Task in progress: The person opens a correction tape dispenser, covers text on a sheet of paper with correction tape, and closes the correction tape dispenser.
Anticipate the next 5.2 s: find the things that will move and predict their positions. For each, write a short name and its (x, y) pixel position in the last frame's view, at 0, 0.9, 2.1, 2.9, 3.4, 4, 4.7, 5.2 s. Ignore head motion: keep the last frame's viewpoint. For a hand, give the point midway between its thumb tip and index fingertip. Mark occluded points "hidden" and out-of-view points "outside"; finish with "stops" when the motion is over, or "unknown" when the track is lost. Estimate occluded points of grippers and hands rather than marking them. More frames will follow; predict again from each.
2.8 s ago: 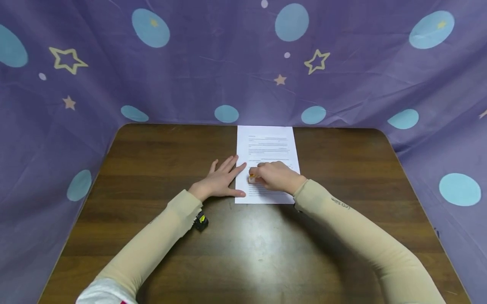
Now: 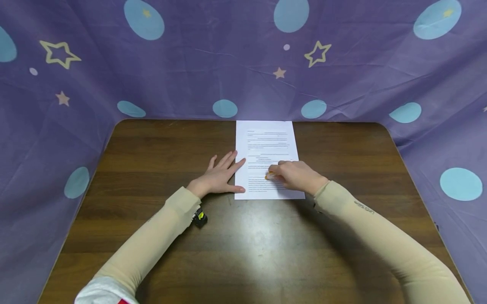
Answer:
orange and clear correction tape dispenser: (270, 176) (285, 175) (293, 171) (271, 179) (270, 179) (275, 180) (288, 180) (299, 180)
right hand: (269, 177) (284, 177) (289, 175) (265, 183) (266, 184) (272, 184) (283, 184) (295, 182)

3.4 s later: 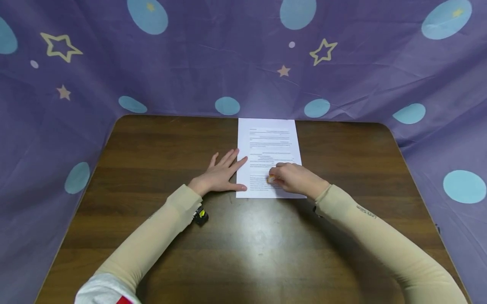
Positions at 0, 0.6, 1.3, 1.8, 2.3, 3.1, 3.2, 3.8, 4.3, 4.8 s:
orange and clear correction tape dispenser: (272, 178) (277, 179) (290, 179) (301, 179) (300, 177) (259, 180) (257, 180) (254, 181) (261, 180) (271, 172)
right hand: (267, 183) (273, 182) (285, 183) (296, 182) (294, 182) (254, 183) (252, 182) (252, 183) (257, 183) (264, 174)

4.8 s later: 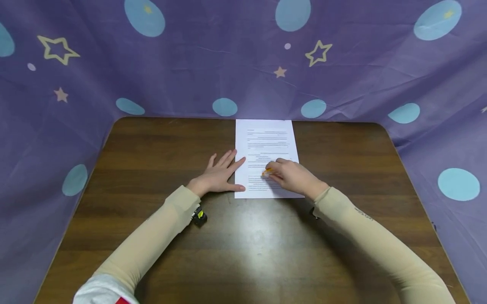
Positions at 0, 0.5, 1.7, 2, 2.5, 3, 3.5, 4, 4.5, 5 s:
orange and clear correction tape dispenser: (268, 172) (282, 170) (283, 181) (286, 182) (298, 181) (295, 180) (265, 180) (252, 182) (251, 183) (259, 183)
right hand: (262, 174) (276, 172) (278, 184) (283, 183) (294, 182) (289, 180) (261, 183) (249, 183) (250, 185) (257, 185)

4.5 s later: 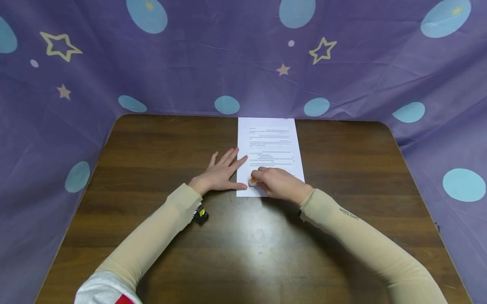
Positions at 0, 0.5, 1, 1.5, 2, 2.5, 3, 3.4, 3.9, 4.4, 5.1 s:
orange and clear correction tape dispenser: (253, 182) (261, 182) (265, 181) (274, 176) (284, 176) (282, 182) (287, 183) (291, 184) (292, 184) (303, 185) (306, 183)
right hand: (251, 183) (259, 183) (263, 183) (271, 178) (280, 177) (279, 182) (283, 184) (287, 185) (289, 186) (299, 185) (301, 184)

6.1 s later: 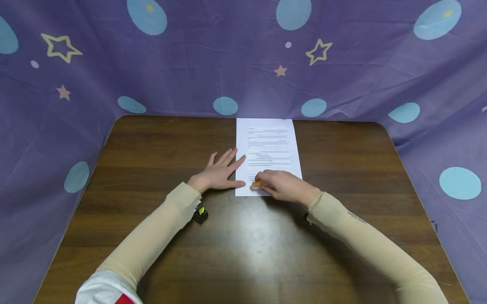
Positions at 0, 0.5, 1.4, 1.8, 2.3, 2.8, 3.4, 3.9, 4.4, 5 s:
orange and clear correction tape dispenser: (256, 185) (253, 184) (257, 185) (268, 185) (275, 186) (280, 190) (285, 174) (275, 175) (280, 176) (280, 178)
left hand: (239, 169) (240, 169) (240, 171) (239, 170) (239, 171) (237, 172) (242, 171) (260, 181) stops
right hand: (253, 185) (251, 186) (256, 187) (266, 187) (272, 187) (275, 191) (276, 176) (267, 176) (272, 178) (273, 178)

